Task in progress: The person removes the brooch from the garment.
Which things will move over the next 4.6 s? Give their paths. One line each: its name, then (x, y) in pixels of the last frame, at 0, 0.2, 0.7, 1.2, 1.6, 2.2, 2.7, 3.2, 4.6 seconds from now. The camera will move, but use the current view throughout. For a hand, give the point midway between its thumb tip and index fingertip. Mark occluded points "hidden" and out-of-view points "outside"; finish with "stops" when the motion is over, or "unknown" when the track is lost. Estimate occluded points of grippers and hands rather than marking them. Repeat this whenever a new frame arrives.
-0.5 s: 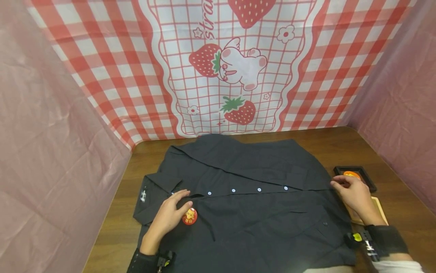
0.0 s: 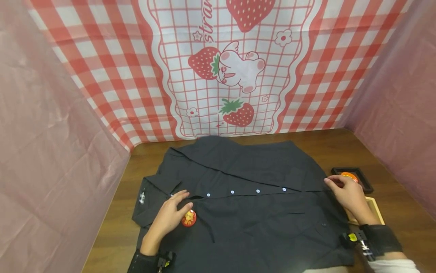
right hand: (329, 179) (328, 179) (327, 176) (323, 176) (318, 176) (314, 178) (308, 177) (300, 177) (287, 178)

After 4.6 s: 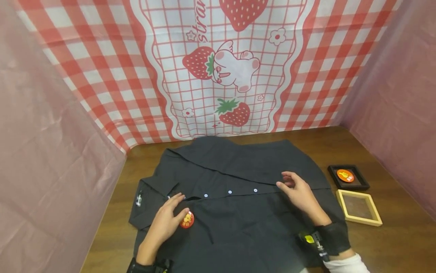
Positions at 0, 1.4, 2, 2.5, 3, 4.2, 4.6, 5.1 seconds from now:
right hand: (283, 177) (272, 180) (266, 180) (258, 183) (254, 184) (247, 187) (242, 189) (235, 190)

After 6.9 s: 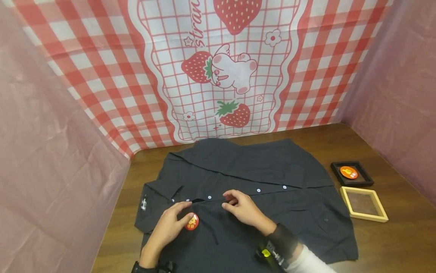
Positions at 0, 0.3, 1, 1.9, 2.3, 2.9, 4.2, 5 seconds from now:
left hand: (198, 207) (197, 208) (196, 210) (196, 212) (196, 212) (197, 214) stops
right hand: (227, 199) (225, 200) (217, 205) (211, 209) (210, 211) (207, 215) (204, 221) (205, 222)

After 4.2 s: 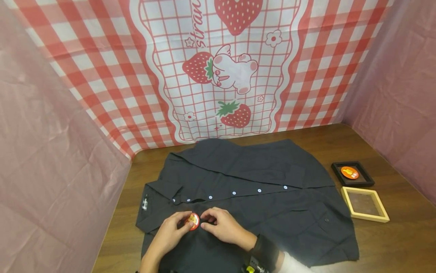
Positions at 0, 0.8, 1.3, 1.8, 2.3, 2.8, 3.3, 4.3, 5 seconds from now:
right hand: (205, 221) (206, 222) (206, 222) (206, 223) (205, 223) (202, 226) stops

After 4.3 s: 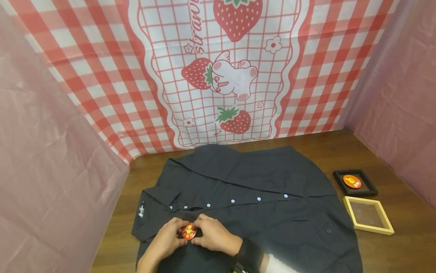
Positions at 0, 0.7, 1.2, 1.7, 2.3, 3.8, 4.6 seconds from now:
round red brooch: (189, 231) (189, 230) (188, 229) (187, 224) (188, 216) (192, 213) (194, 214)
left hand: (193, 233) (193, 232) (192, 232) (191, 222) (190, 215) (192, 209) (193, 212)
right hand: (196, 236) (196, 236) (195, 233) (194, 226) (195, 216) stops

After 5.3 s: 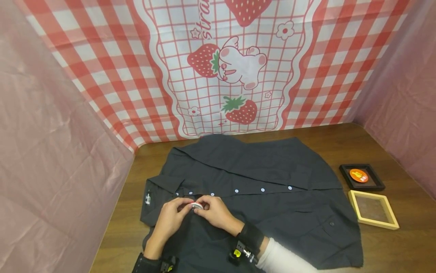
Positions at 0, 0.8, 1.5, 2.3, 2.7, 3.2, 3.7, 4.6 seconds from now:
right hand: (199, 207) (204, 204) (206, 201) (206, 205) (205, 205) (206, 205) (206, 202) (206, 200)

